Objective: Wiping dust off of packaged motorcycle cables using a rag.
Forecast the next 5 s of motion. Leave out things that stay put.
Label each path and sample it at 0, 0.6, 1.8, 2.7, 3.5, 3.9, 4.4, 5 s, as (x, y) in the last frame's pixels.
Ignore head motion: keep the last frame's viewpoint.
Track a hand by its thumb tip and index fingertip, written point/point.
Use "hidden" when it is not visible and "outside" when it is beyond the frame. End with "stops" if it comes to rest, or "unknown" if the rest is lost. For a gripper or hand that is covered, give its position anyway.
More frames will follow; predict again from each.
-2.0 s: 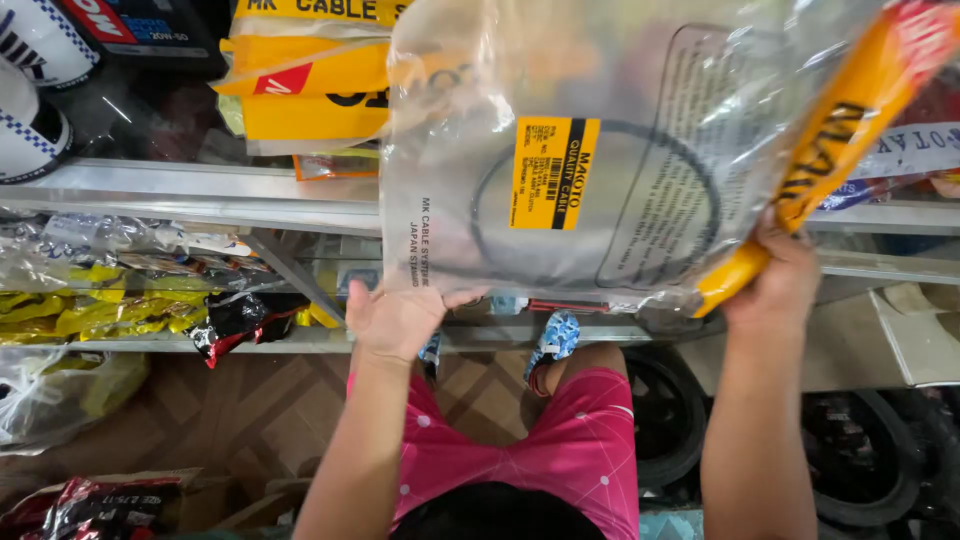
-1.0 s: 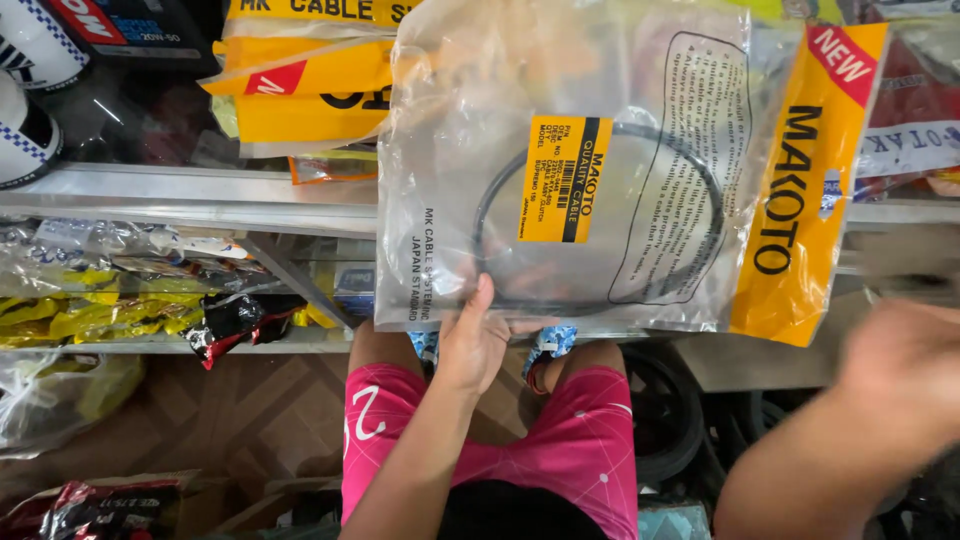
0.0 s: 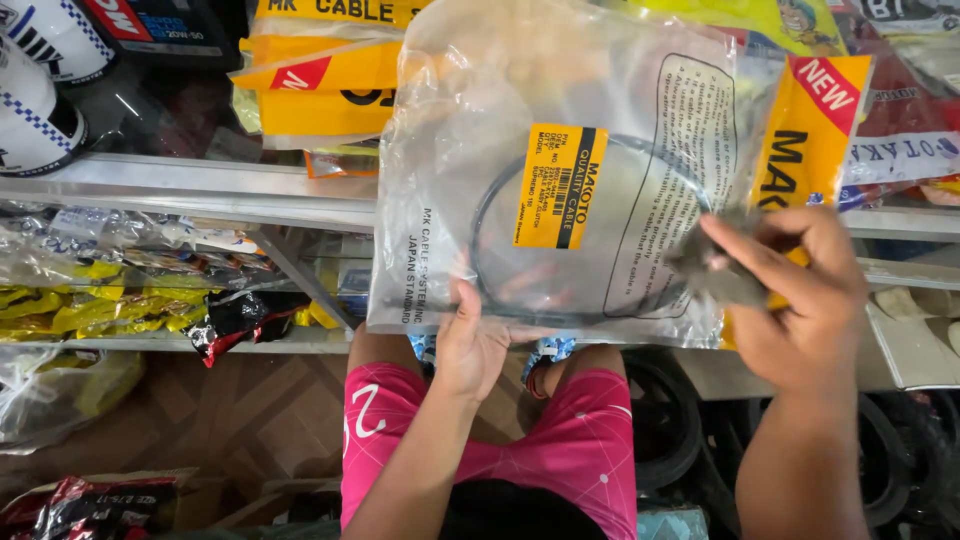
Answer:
clear Makoto cable packet with yellow header: (607, 177) (620, 215) (613, 223) (596, 208) (587, 204) (574, 198) (572, 218) (591, 228)
grey-brown rag: (723, 267) (621, 283) (569, 258) (544, 265) (528, 289) (680, 191) (517, 287) (496, 234)
left hand: (458, 284)/(497, 239) (512, 302)/(522, 264) (510, 315)/(533, 306) (469, 290)/(498, 276) (477, 290)/(486, 265) (503, 299)/(492, 243) (474, 269)/(475, 263) (478, 299)/(498, 284)
right hand: (714, 263)/(714, 223) (646, 214)/(643, 204) (536, 309)/(538, 251) (538, 341)/(547, 265) (515, 362)/(541, 284) (634, 249)/(693, 194) (493, 387)/(493, 295) (481, 339)/(474, 256)

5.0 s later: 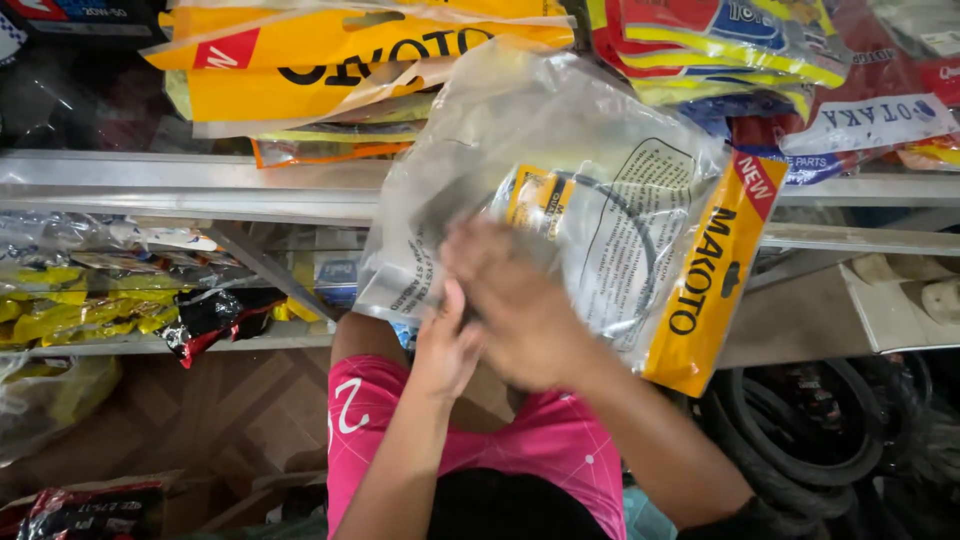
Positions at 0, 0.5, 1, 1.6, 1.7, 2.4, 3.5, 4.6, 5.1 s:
clear Makoto cable packet with yellow header: (562, 210) (507, 206) (517, 202) (464, 220) (469, 236) (620, 224) (629, 198) (537, 157) (564, 166)
grey-brown rag: (458, 225) (683, 173) (521, 264) (561, 281) (595, 291) hidden (688, 301) (650, 271) (493, 278)
left hand: (450, 291)/(471, 273) (384, 286)/(420, 239) (398, 291)/(422, 247) (404, 378)/(396, 270) (432, 381)/(408, 264) (470, 317)/(492, 238) (351, 277)/(389, 257) (440, 300)/(423, 278) (448, 315)/(441, 297)
right hand: (448, 337)/(436, 249) (659, 220)/(690, 171) (478, 361)/(501, 273) (534, 361)/(559, 312) (582, 351)/(611, 323) (664, 326)/(664, 311) (702, 254)/(709, 244) (651, 232)/(676, 202) (512, 361)/(503, 282)

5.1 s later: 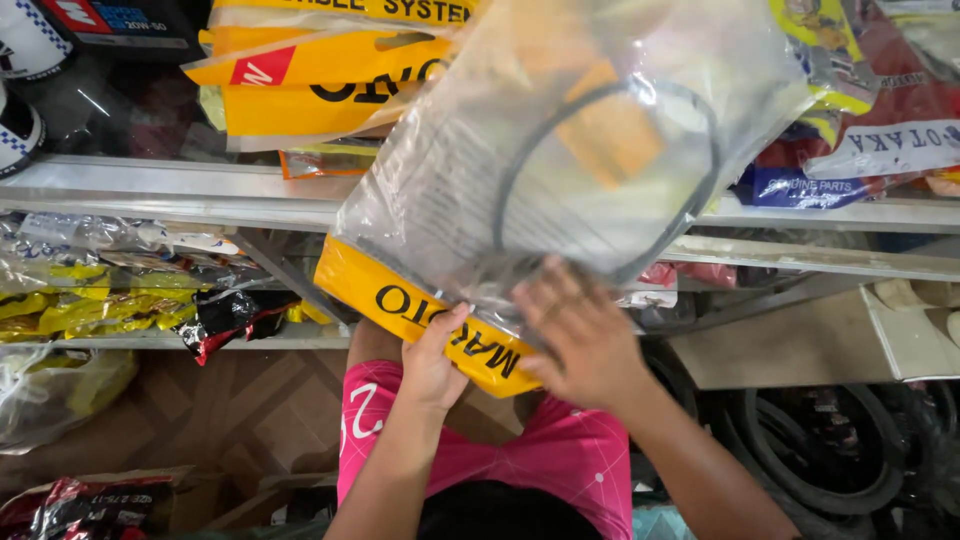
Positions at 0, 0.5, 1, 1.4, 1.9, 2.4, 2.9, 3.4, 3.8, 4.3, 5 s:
clear Makoto cable packet with yellow header: (578, 172) (554, 195) (568, 188) (529, 187) (535, 188) (519, 196) (552, 185) (734, 181) (890, 246) (472, 241) (449, 256)
grey-brown rag: (502, 282) (746, 72) (450, 230) (601, 213) (499, 273) (700, 163) (608, 307) (604, 321) (600, 335) (592, 357) hidden
left hand: (457, 317)/(451, 299) (466, 324)/(467, 311) (441, 321)/(449, 309) (394, 304)/(405, 301) (397, 305)/(411, 296) (391, 303)/(408, 304) (404, 297)/(422, 291) (449, 300)/(415, 257) (601, 406)/(599, 328) (499, 378)/(503, 363) (351, 335)/(362, 293)
right hand: (518, 366)/(512, 287) (667, 141)/(737, 88) (432, 329)/(419, 247) (580, 277)/(600, 209) (480, 364)/(491, 281) (642, 212)/(706, 166) (598, 295)/(643, 262) (715, 308)/(735, 279) (932, 371)/outside (504, 414)/(540, 349) (693, 317)/(666, 304)

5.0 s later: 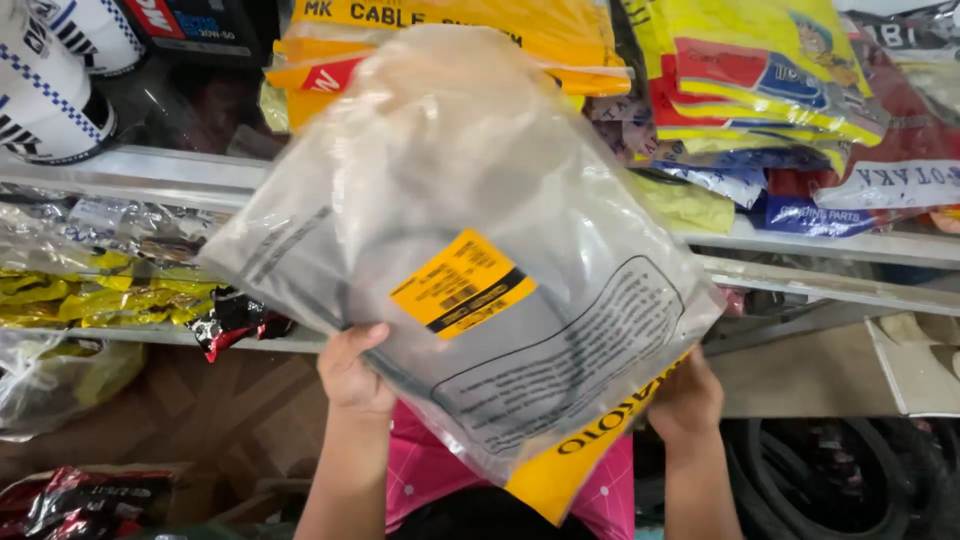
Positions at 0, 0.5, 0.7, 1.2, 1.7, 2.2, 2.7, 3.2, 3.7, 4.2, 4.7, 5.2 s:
clear Makoto cable packet with yellow header: (465, 270) (575, 209) (546, 199) (563, 193) (550, 212) (573, 219) (598, 223) (577, 240) (575, 241) (533, 220) (539, 215) (530, 213)
grey-brown rag: hidden hidden hidden (542, 282) (675, 223) (514, 304) (610, 185) (602, 147) (475, 267) (660, 215) (494, 305) (628, 274)
left hand: (366, 340)/(378, 300) (452, 294)/(456, 273) (443, 285)/(457, 271) (469, 283)/(477, 275) (471, 285)/(482, 278) (447, 291)/(476, 286) (512, 321)/(516, 278) (503, 321)/(525, 304) (473, 299)/(474, 276) (408, 282)/(483, 271) (416, 293)/(457, 285) (396, 286)/(458, 257)
right hand: (699, 344)/(672, 330) (771, 247)/(799, 205) (767, 206)/(779, 186) (510, 326)/(519, 312) (591, 259)/(632, 221) (543, 333)/(534, 321) (583, 195)/(586, 191) (566, 204)/(582, 142) (472, 319)/(458, 264) (613, 275)/(657, 215) (454, 391)/(483, 317) (622, 288)/(664, 238)

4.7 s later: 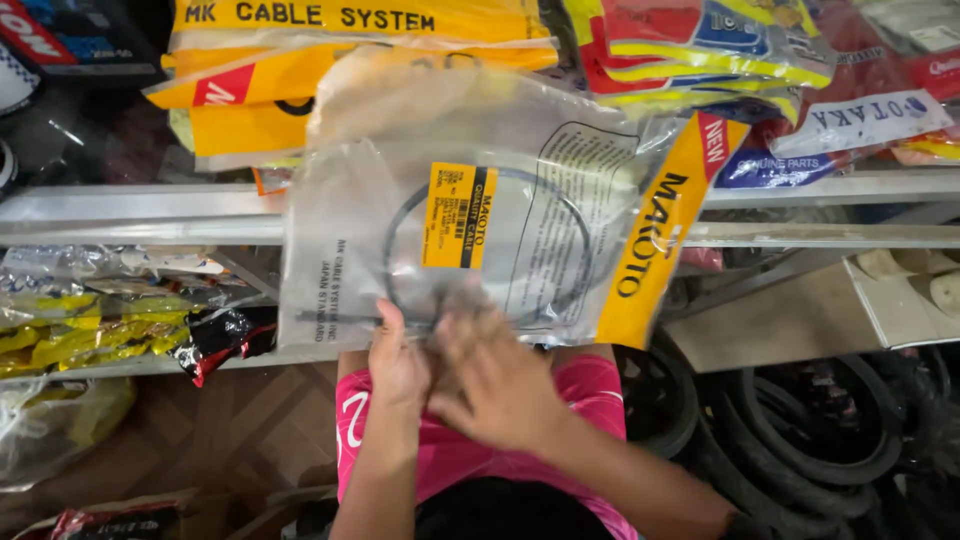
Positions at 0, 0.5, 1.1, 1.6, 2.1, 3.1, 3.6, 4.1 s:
clear Makoto cable packet with yellow header: (495, 207) (481, 208) (470, 204) (548, 237) (532, 236) (498, 212) (497, 234) (494, 222)
grey-brown rag: (458, 307) (591, 257) (542, 322) (771, 261) (672, 269) (579, 161) (544, 211) (597, 230)
left hand: (378, 304)/(420, 289) (351, 303)/(413, 264) (374, 331)/(407, 299) (341, 344)/(382, 254) (431, 307)/(402, 241) (389, 282)/(409, 248) (391, 283)/(401, 261) (378, 291)/(394, 259)
right hand: (428, 400)/(446, 322) (587, 272)/(622, 217) (542, 366)/(533, 293) (678, 326)/(687, 307) (637, 261)/(644, 254) (591, 184)/(597, 92) (566, 279)/(531, 196) (611, 215)/(604, 185)

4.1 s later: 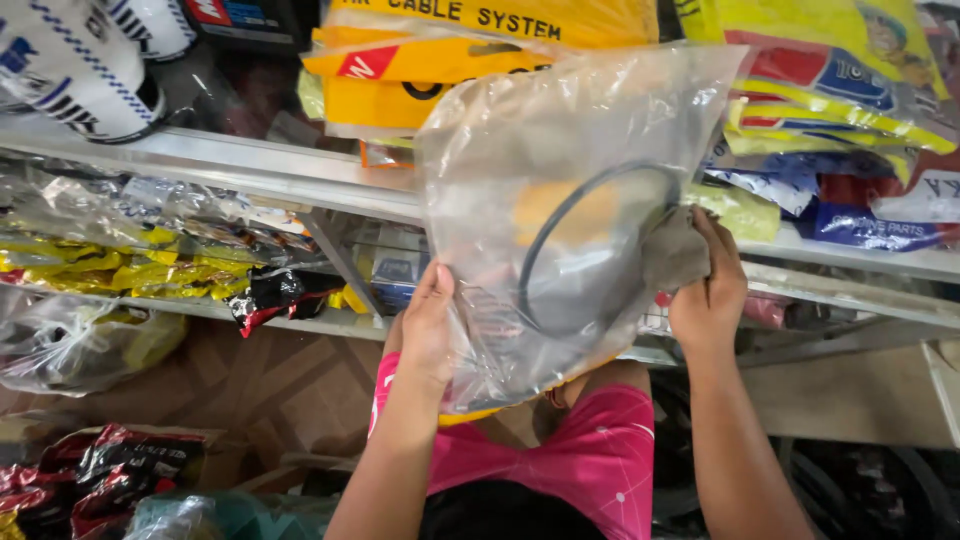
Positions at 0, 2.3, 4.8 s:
grey-brown rag: (672, 252) (265, 530) hidden
yellow Makoto MK Cable System packet: (487, 19) (487, 19) outside
right hand: (690, 239)/(688, 208) (282, 525)/(274, 535) unknown

